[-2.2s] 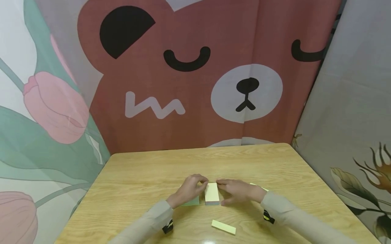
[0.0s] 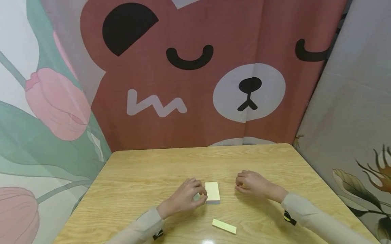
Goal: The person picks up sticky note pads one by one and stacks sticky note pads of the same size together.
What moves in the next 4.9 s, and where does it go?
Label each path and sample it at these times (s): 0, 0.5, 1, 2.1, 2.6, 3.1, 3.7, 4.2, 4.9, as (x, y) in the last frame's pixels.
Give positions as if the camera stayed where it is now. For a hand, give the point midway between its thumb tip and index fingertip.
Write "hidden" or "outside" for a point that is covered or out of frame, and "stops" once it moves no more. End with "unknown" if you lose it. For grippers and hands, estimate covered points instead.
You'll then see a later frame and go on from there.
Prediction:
narrow yellow sticky note pad: (259, 187) (259, 187) (259, 187) (259, 187) (259, 187) (258, 188) (258, 190) (258, 192) (255, 195)
left hand: (208, 198) (209, 205) (213, 212) (219, 223) stops
right hand: (239, 188) (247, 189) (250, 189) (252, 188) (252, 189) (253, 188) (252, 189) (250, 189) (246, 190)

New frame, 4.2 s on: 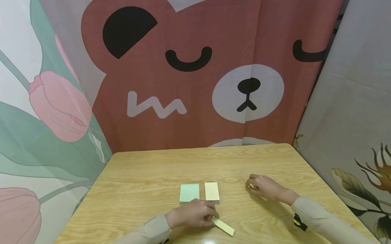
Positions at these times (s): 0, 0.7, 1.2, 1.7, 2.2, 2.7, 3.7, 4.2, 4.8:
narrow yellow sticky note pad: (257, 192) (254, 195) (252, 196) (247, 196) (239, 198) (235, 196) (229, 192) stops
right hand: (249, 189) (245, 190) (243, 191) (242, 189) (237, 190) (232, 188) (228, 185) stops

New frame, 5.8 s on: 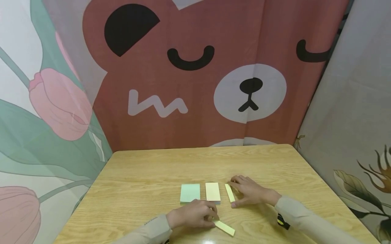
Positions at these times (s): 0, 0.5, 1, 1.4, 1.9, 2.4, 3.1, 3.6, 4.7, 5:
narrow yellow sticky note pad: (224, 227) (224, 227) (224, 226) (224, 226) (224, 224) (224, 224) (228, 220) (230, 215) (229, 203) (230, 198)
left hand: (219, 224) (219, 224) (219, 224) (220, 224) (220, 223) (222, 220) (229, 212) (230, 205) (231, 192) (231, 189)

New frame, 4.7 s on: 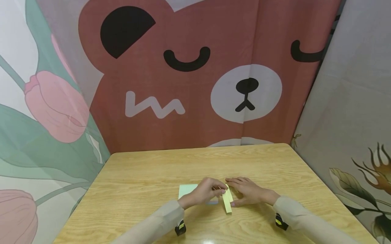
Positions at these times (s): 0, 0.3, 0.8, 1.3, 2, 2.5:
narrow yellow sticky note pad: (227, 202) (228, 198) (229, 195) stops
left hand: (228, 192) (229, 188) (232, 185) stops

